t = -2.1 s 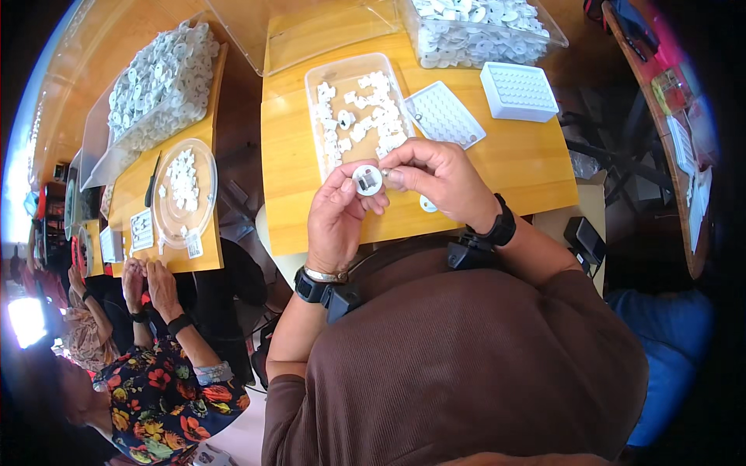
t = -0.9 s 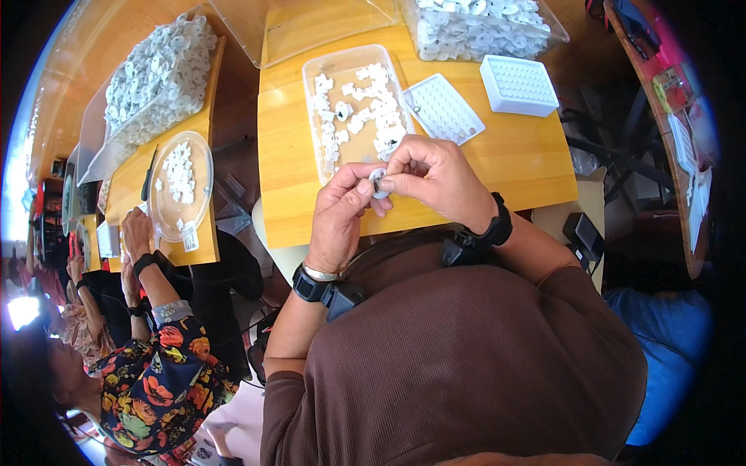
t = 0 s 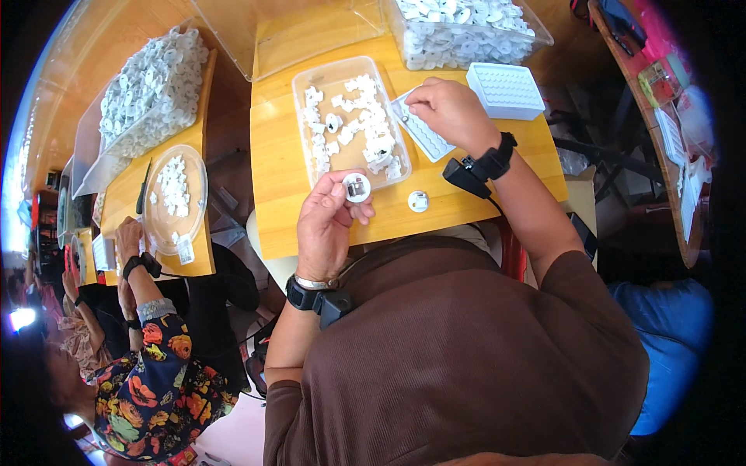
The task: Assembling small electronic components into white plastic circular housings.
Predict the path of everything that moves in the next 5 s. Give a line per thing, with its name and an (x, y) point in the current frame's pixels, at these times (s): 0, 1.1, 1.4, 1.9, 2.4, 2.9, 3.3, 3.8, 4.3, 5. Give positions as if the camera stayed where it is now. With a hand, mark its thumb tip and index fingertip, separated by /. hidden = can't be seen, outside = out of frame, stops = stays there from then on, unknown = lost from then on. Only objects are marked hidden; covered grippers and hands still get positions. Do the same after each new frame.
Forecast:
white round plastic housing: (356, 188) (358, 182) (360, 184) (363, 183) (365, 190) (364, 190) (367, 190) (318, 187) (298, 196) (292, 206)
silver button cell battery: (404, 116) (369, 173) (362, 183) (363, 183) (365, 189) hidden hidden hidden hidden hidden
left hand: (336, 183)/(358, 174) (339, 181)/(356, 169) (345, 184)/(359, 175) (349, 182)/(363, 173) (350, 185)/(365, 177) (348, 186)/(364, 177) (355, 187)/(369, 179) (299, 187)/(316, 177) (278, 201)/(293, 189) (273, 210)/(289, 199)
right hand: (417, 103)/(413, 103) (382, 170)/(384, 164) (375, 181)/(376, 178) (375, 179)/(375, 179) (371, 189)/(376, 181) (373, 185)/(377, 178) (375, 182)/(375, 176) (446, 169)/(444, 165) (362, 126)/(358, 122) (363, 96)/(358, 98)

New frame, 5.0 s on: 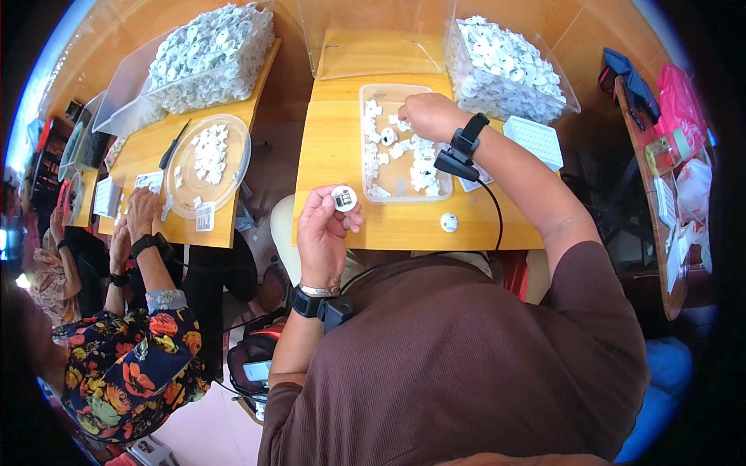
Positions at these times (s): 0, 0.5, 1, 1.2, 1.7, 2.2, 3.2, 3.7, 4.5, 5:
white round plastic housing: (343, 198) (358, 203) (363, 203) (366, 203) (368, 201) (380, 185) (387, 189) (390, 190) (395, 187) (401, 189)
left hand: (325, 197)/(341, 191) (338, 200)/(357, 192) (345, 198)/(364, 193) (347, 198)/(365, 192) (349, 195)/(366, 190) (361, 179)/(382, 176) (369, 185)/(382, 179) (372, 185)/(385, 181) (383, 187)/(392, 174) (395, 196)/(401, 177)
right hand: (416, 121)/(411, 122) (410, 125)/(405, 125) (409, 132)/(405, 127) (408, 136)/(403, 127) (409, 128)/(406, 126) (400, 179)/(394, 175) (409, 176)/(407, 172) (402, 180)/(403, 182) (402, 186)/(400, 178) (411, 187)/(415, 183)

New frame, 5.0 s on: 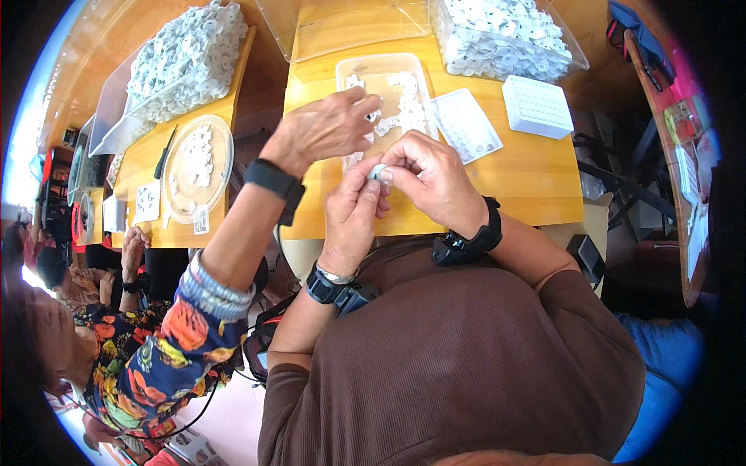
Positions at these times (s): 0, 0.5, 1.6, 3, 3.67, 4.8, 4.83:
white round plastic housing: (380, 174) (394, 179) (401, 176) (392, 190) (420, 156) hidden hidden
left hand: (376, 181)/(381, 158) (388, 186)/(394, 159) (394, 191)/(399, 160) (386, 195)/(396, 181) (376, 198)/(380, 169) (346, 196)/(355, 178) (346, 196)/(355, 179)
right hand: (389, 171)/(393, 166) (408, 178)/(402, 174) (408, 177)/(416, 170) (403, 184)/(404, 182) (428, 138)/(432, 142) (363, 120)/(363, 105) (364, 121)/(363, 107)

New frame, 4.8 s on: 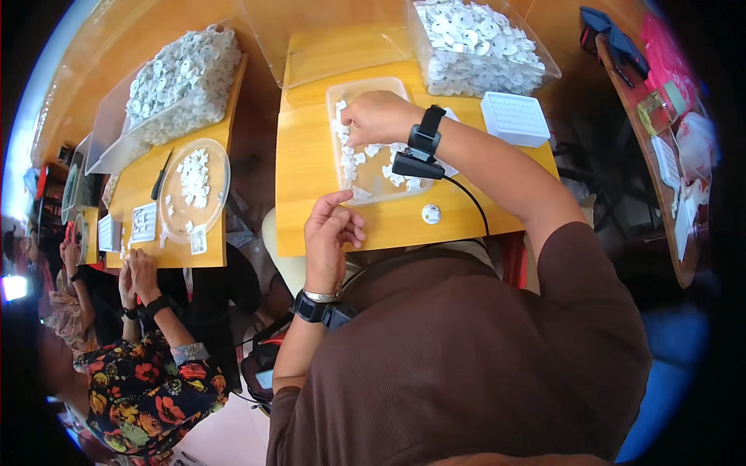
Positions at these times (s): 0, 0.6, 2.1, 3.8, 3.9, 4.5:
white round plastic housing: hidden (357, 162) (370, 196) (386, 205) (386, 205) (368, 206)
silver button cell battery: hidden hidden (461, 163) hidden hidden (445, 153)
left hand: (342, 211)/(349, 196) (340, 195)/(353, 180) (353, 196)/(372, 183) (369, 201)/(382, 202) (370, 201)/(383, 201) (350, 205)/(365, 200)
right hand: (356, 142)/(355, 129) (379, 158)/(375, 155) (472, 160)/(472, 160) (475, 161)/(476, 160) (474, 162)/(476, 160) (454, 154)/(455, 149)

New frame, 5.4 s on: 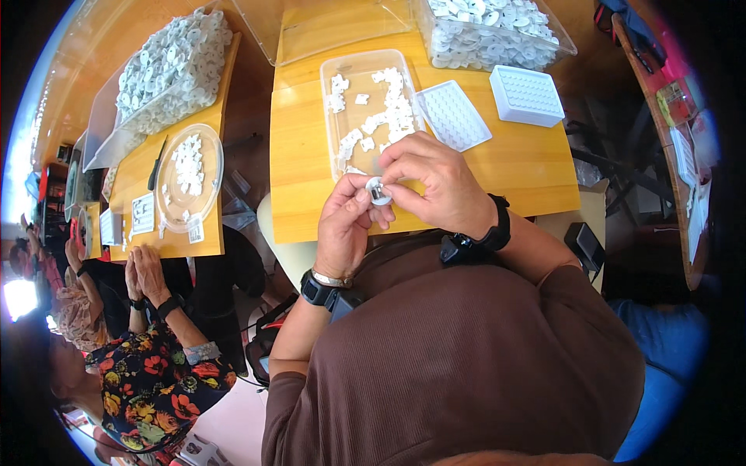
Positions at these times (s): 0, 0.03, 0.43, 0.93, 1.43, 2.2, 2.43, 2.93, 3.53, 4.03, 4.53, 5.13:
white round plastic housing: (378, 191) (378, 191) (382, 192) (386, 199) (388, 204) (332, 195) (337, 195) (354, 191) (360, 194) (358, 186) (358, 190) (365, 180)
small white plastic cover: hidden hidden hidden hidden hidden hidden (368, 127) (369, 163) (371, 176) (354, 180) (356, 185) hidden
left hand: (362, 190)/(375, 185) (362, 189)/(375, 184) (367, 189)/(380, 185) (375, 200)/(387, 194) (377, 206)/(388, 199) (313, 196)/(328, 191) (320, 196)/(334, 189) (334, 189)/(350, 184) (340, 193)/(357, 185) (338, 190)/(353, 180) (338, 191)/(354, 183) (363, 195)/(362, 162)
right hand: (393, 184)/(396, 181) (392, 185)/(396, 181) (393, 188)/(394, 186) (393, 199)/(397, 190) (391, 204)/(398, 195) (395, 150)/(392, 142) (382, 133)/(381, 131) (379, 160)/(366, 154) (374, 178)/(366, 172) (365, 175)/(360, 169) (361, 184)/(363, 177) (371, 178)/(377, 174)

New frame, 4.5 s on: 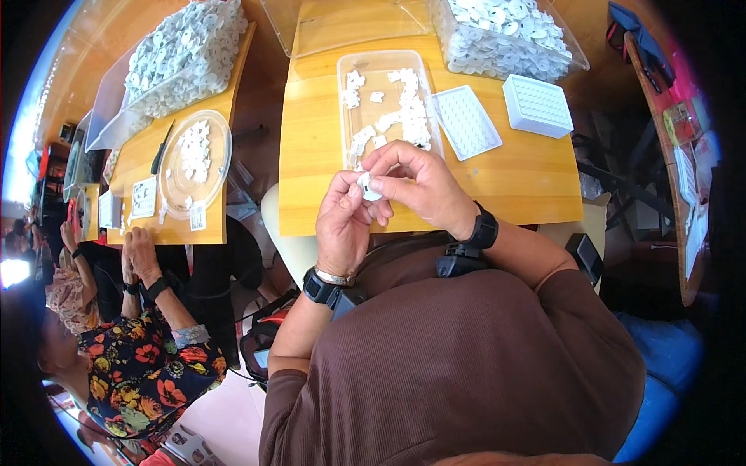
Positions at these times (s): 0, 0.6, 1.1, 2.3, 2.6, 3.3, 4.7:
white round plastic housing: (371, 186) (378, 177) (378, 177) (371, 193) (368, 194) (395, 180) hidden
left hand: (351, 186)/(366, 179) (375, 192)/(376, 159) (374, 192)/(374, 157) (366, 194)/(375, 180) (359, 197)/(373, 184) (371, 195)/(383, 174) (224, 196)/(224, 177)
right hand: (374, 181)/(376, 174) (385, 176)/(390, 172) (391, 178)/(390, 166) (385, 198)/(381, 184) (376, 203)/(379, 187) (407, 171)/(404, 169) (548, 51)/(543, 46)

